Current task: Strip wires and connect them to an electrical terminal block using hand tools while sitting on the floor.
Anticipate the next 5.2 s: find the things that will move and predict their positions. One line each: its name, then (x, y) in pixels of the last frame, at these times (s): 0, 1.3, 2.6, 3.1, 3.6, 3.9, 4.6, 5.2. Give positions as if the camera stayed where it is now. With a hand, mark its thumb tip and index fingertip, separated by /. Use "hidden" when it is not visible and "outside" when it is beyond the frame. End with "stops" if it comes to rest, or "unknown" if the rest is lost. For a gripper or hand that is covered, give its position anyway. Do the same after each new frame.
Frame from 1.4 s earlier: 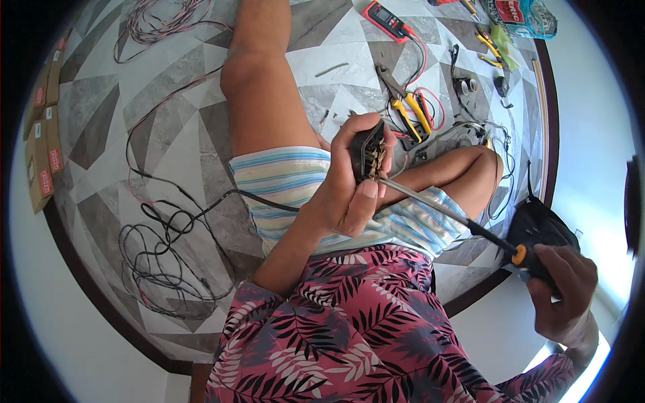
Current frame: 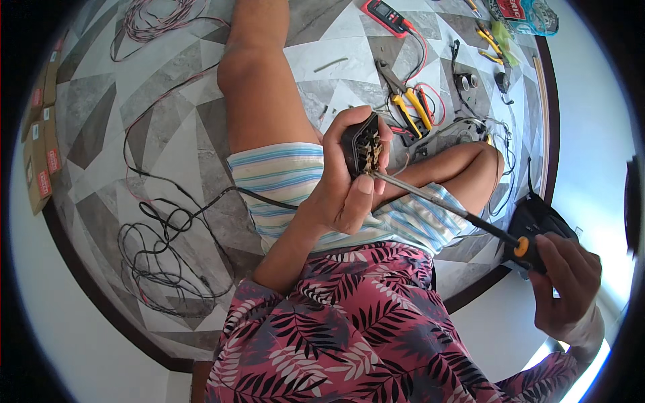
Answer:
black terminal block with brass contacts: (363, 147) (347, 142) (353, 144) (352, 145) (342, 145) (309, 145) (368, 180) (355, 158)
black and orange screwdriver: (472, 219) (471, 214) (482, 206) (479, 212) (502, 199) (476, 200) (456, 221) (456, 221)
short gray wire with stripped end: hidden hidden (378, 190) (399, 178) (346, 203) (309, 216) (368, 237) (384, 197)
left hand: (378, 184)/(358, 102) (366, 176)/(339, 95) (367, 176)/(346, 96) (368, 184)/(344, 95) (305, 145)/(344, 84) (241, 131)/(312, 76) (278, 178)/(368, 125) (294, 156)/(324, 108)
right hand: (536, 270)/(544, 244) (535, 283)/(539, 236) (551, 277)/(559, 233) (553, 251)/(551, 242) (566, 269)/(581, 225) (493, 239)/(495, 219) (455, 217)/(464, 206) (365, 208)/(373, 196)

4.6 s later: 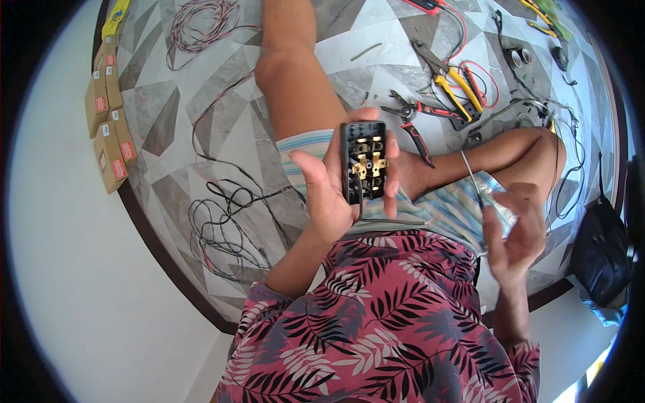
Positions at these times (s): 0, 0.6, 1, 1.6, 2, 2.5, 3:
black terminal block with brass contacts: (365, 162) (344, 141) (353, 149) (315, 131) (315, 135) (329, 141) (337, 148)
short gray wire with stripped end: (363, 219) (383, 179) (390, 181) (373, 160) (387, 156) (407, 174) (406, 180)
left hand: (274, 161)/(369, 107) (281, 143)/(311, 99) (367, 180)/(323, 103) (316, 156)/(282, 95) (318, 168)/(283, 100) (350, 174)/(288, 102) (352, 199)/(297, 104)
right hand: (488, 211)/(497, 199) (374, 190)/(379, 179) (383, 194)/(389, 183) (358, 195)/(365, 172) (379, 173)/(377, 161) (382, 188)/(389, 187) (384, 195)/(394, 189)

